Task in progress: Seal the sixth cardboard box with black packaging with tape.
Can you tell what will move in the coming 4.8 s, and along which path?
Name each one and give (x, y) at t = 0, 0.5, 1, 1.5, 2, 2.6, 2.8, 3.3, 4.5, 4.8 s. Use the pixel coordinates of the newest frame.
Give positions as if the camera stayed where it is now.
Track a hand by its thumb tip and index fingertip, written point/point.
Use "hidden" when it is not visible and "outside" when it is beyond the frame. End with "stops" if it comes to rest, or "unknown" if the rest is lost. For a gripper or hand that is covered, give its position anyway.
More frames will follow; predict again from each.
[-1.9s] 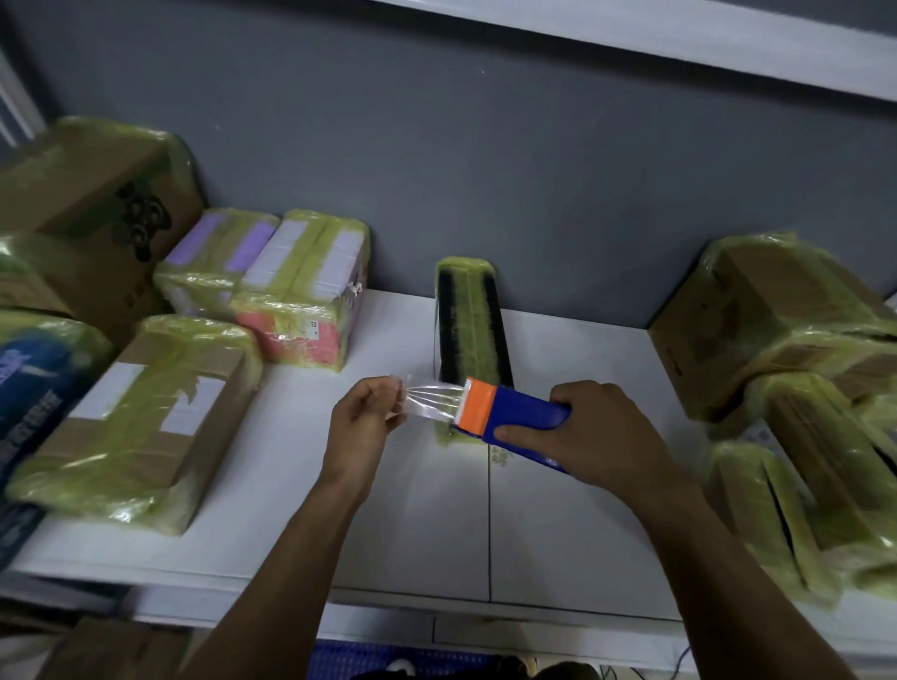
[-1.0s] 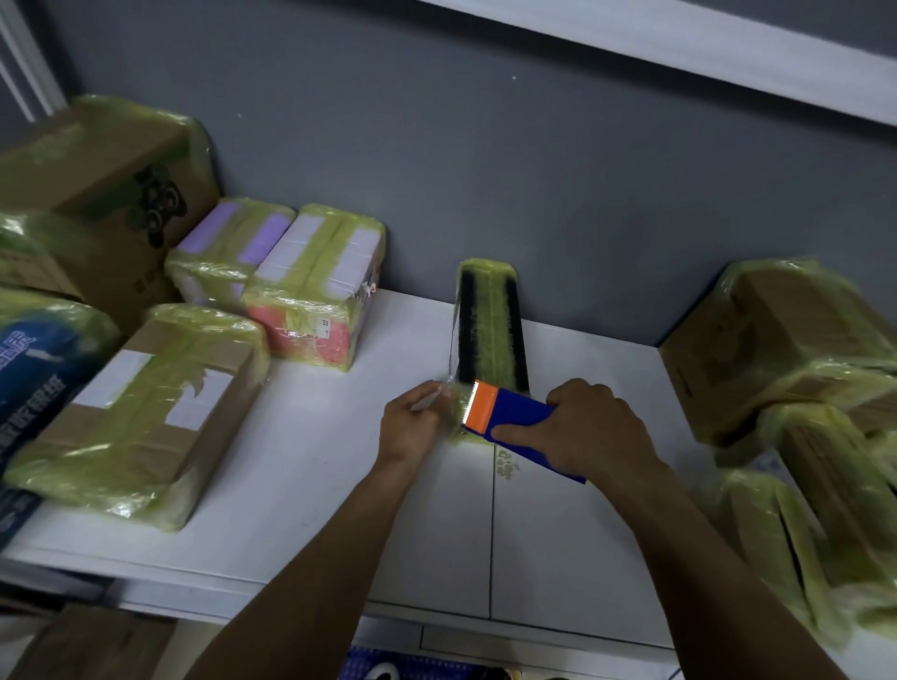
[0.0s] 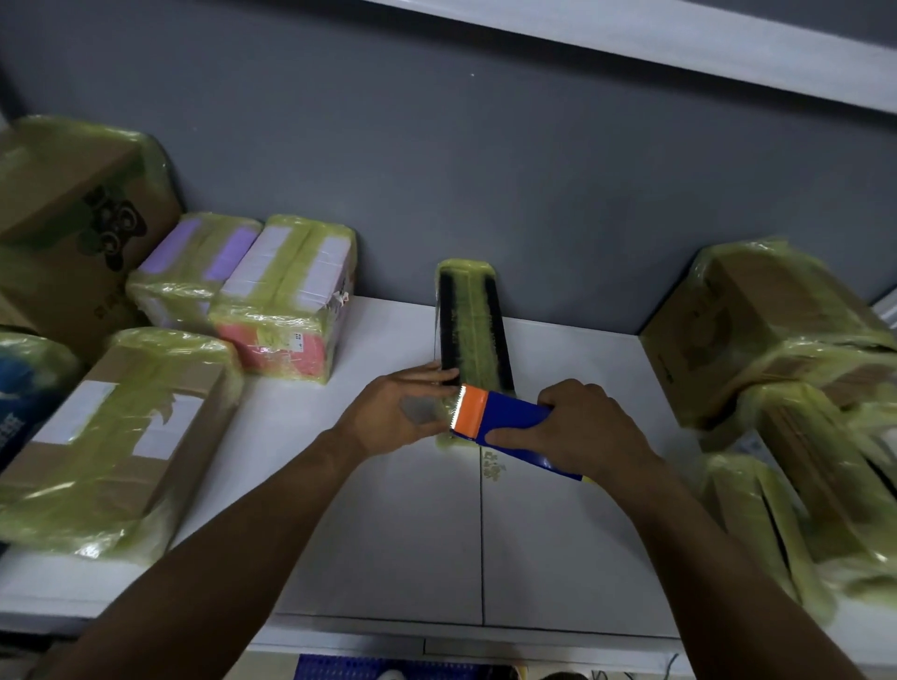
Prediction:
blue and orange tape dispenser: (514, 425) (552, 418) (554, 417) (553, 418) (567, 433) (566, 437) (562, 438) (583, 461) (549, 471) (531, 463)
left hand: (452, 428)/(456, 382) (450, 429)/(455, 385) (468, 440)/(469, 391) (467, 425)/(467, 394) (445, 419)/(467, 397) (477, 437)/(483, 411) (452, 428)/(478, 411) (430, 419)/(449, 413) (473, 436)/(455, 418) (478, 433)/(468, 395)
right hand: (487, 431)/(533, 410) (529, 427)/(572, 401) (527, 426)/(573, 405) (527, 426)/(568, 402) (540, 443)/(585, 426) (536, 444)/(582, 432) (532, 444)/(576, 433) (557, 465)/(596, 468) (523, 474)/(569, 464) (503, 470)/(552, 465)

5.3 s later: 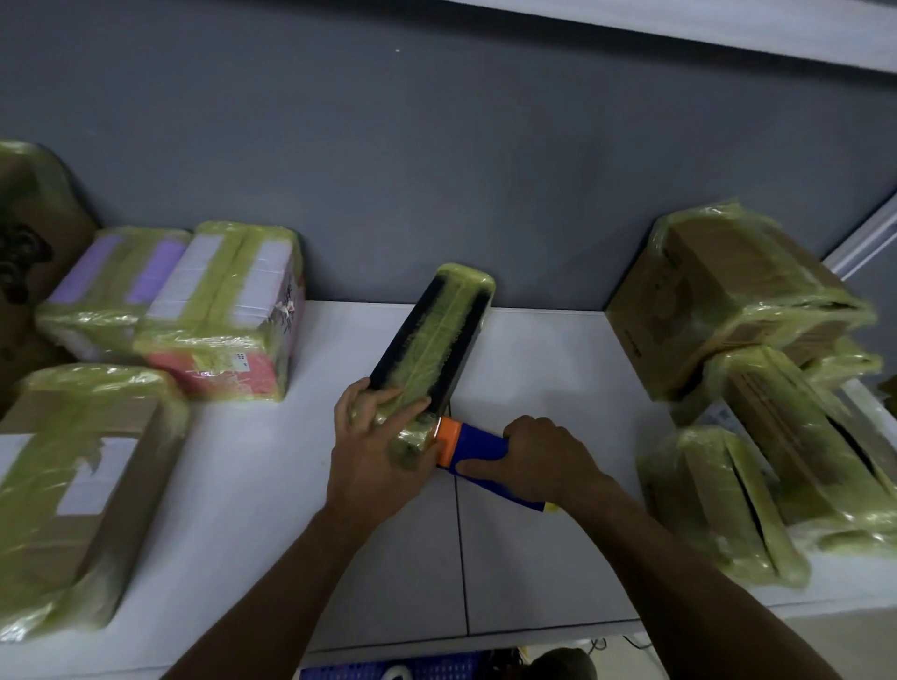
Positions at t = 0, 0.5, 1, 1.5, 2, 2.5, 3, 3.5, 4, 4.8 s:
blue and orange tape dispenser: (488, 457) (487, 446) (524, 435) (569, 427) (594, 448) (600, 464) (573, 479) (574, 498) (536, 521) (521, 512)
long black taped box: (430, 355) (430, 352) (431, 357) (458, 372) (447, 373) (441, 372) (435, 378) (459, 375) stops
left hand: (432, 445)/(422, 402) (443, 443)/(429, 399) (434, 449)/(424, 401) (409, 438)/(420, 419) (490, 408)/(484, 360) (527, 456)/(486, 409) (487, 481)/(482, 435) (488, 467)/(475, 426) (458, 469)/(474, 475) (439, 461)/(452, 469)
right hand: (457, 466)/(510, 459) (462, 447)/(515, 453) (506, 423)/(530, 456) (560, 411)/(563, 449) (587, 419)/(595, 470) (598, 442)/(602, 483) (570, 459)/(570, 494) (566, 482)/(572, 509) (529, 527)/(537, 531) (509, 517)/(536, 522)

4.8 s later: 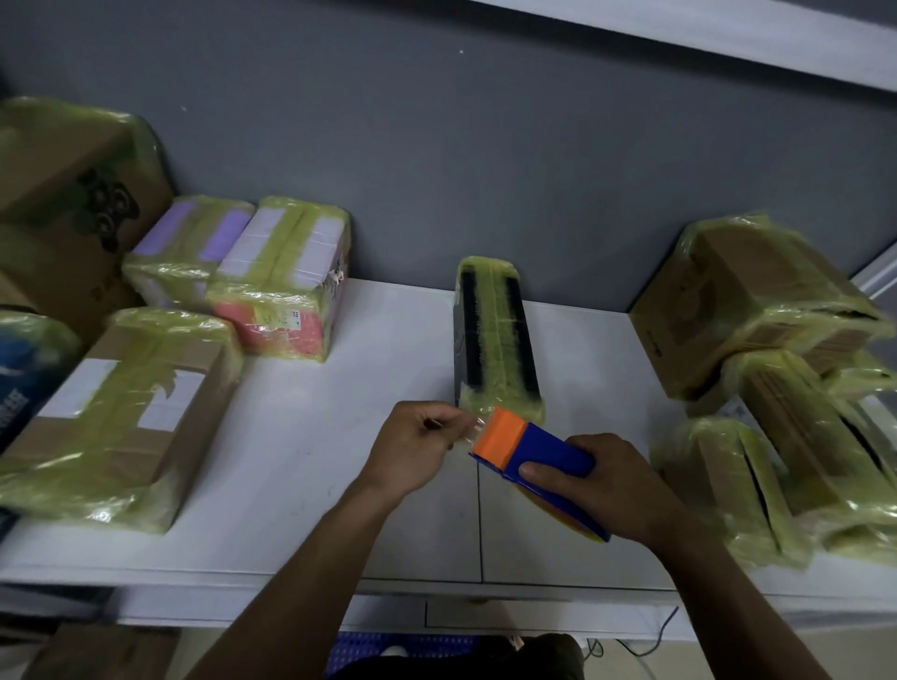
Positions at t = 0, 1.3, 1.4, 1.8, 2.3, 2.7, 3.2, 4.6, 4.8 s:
blue and orange tape dispenser: (541, 467) (542, 424) (540, 425) (540, 427) (539, 428) (566, 431) (565, 426) (588, 425) (581, 424)
left hand: (468, 417)/(479, 426) (453, 393)/(447, 385) (453, 399)/(441, 382) (461, 426)/(462, 387) (467, 422)/(469, 385) (471, 420)/(478, 393) (486, 420)/(483, 398) (480, 427)/(509, 398) (488, 426)/(505, 396)
right hand: (530, 466)/(553, 481) (510, 429)/(565, 410) (511, 432)/(564, 411) (513, 433)/(561, 414) (512, 432)/(560, 421) (533, 434)/(584, 416) (534, 426)/(579, 409) (560, 424)/(605, 413) (557, 422)/(598, 411)

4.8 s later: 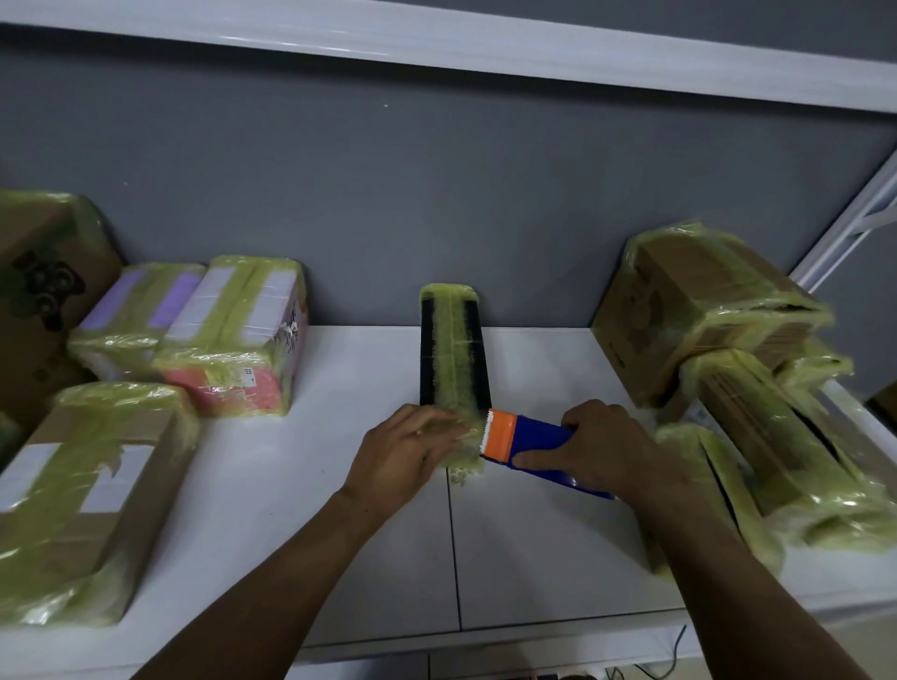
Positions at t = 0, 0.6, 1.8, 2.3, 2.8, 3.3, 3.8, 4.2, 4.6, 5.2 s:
blue and orange tape dispenser: (544, 449) (538, 453) (537, 463) (505, 450) (493, 445) (494, 437) (513, 480) (472, 524) (448, 528) (567, 540)
long black taped box: (454, 374) (440, 366) (444, 368) (442, 362) (440, 361) (432, 366) (411, 401) (281, 495) (213, 516) (174, 538)
left hand: (453, 461)/(466, 429) (395, 423)/(415, 414) (446, 431)/(434, 413) (459, 427)/(419, 386) (451, 428)/(413, 391) (448, 437)/(405, 405) (442, 491)/(387, 451) (320, 625)/(255, 584) (255, 657)/(143, 635) (436, 579)/(402, 538)
right hand: (518, 450)/(561, 432) (512, 460)/(557, 451) (509, 466)/(553, 458) (479, 455)/(527, 446) (468, 452)/(514, 442) (471, 444)/(516, 448) (499, 471)/(531, 508) (454, 500)/(480, 553) (425, 514)/(448, 543) (570, 505)/(571, 557)

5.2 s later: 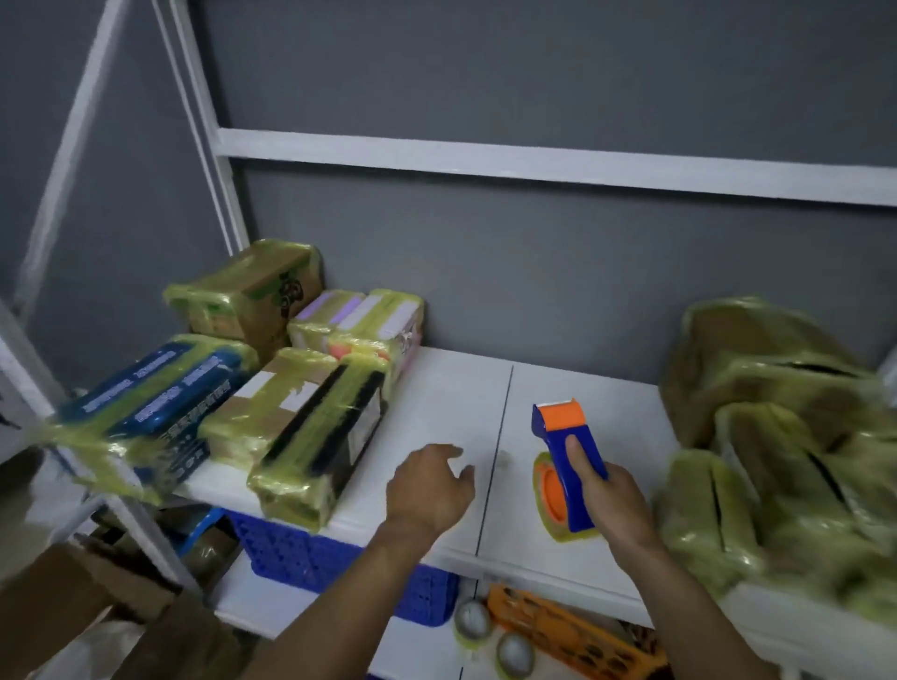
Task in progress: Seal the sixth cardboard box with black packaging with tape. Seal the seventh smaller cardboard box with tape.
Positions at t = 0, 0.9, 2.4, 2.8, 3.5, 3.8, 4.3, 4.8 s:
blue and orange tape dispenser: (566, 465) (780, 443) (550, 361) (578, 370) (585, 376) stops
small tape-wrapped cardboard box: (708, 519) (699, 501) (537, 412) (565, 419) (569, 430) stops
left hand: (474, 464)/(460, 443) (651, 502)/(678, 481) (510, 417)/(521, 383) (530, 403)/(545, 380) (519, 376)/(530, 373) (526, 359)/(541, 371) (529, 369)/(545, 371) (506, 363)/(515, 371)
right hand: (571, 438)/(569, 483) (797, 421)/(764, 466) (541, 335)/(568, 371) (565, 341)/(587, 380) (567, 350)/(596, 380) (571, 351)/(590, 381) (582, 348)/(596, 380) (568, 349)/(590, 369)

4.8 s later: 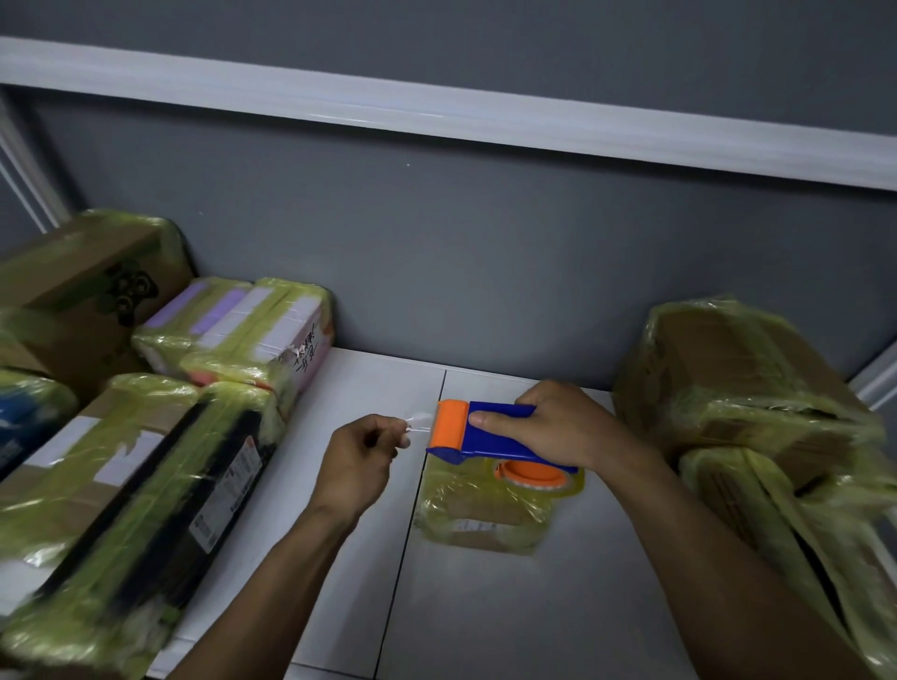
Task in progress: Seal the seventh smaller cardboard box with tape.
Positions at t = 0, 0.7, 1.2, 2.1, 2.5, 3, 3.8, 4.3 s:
blue and orange tape dispenser: (502, 440) (524, 460) (511, 467) (505, 467) (508, 465) (510, 463) (536, 455) (551, 469)
left hand: (396, 423)/(408, 433) (376, 453)/(381, 462) (384, 476)/(387, 486) (424, 489)/(413, 480) (454, 500)/(445, 456) (465, 501)/(449, 443) (467, 495)/(455, 443) (478, 504)/(465, 438)
right hand: (474, 415)/(507, 428) (477, 447)/(543, 438) (466, 461)/(521, 440) (467, 436)/(492, 439) (477, 407)/(509, 438) (492, 454)/(493, 418) (530, 455)/(527, 425) (537, 465)/(535, 435)

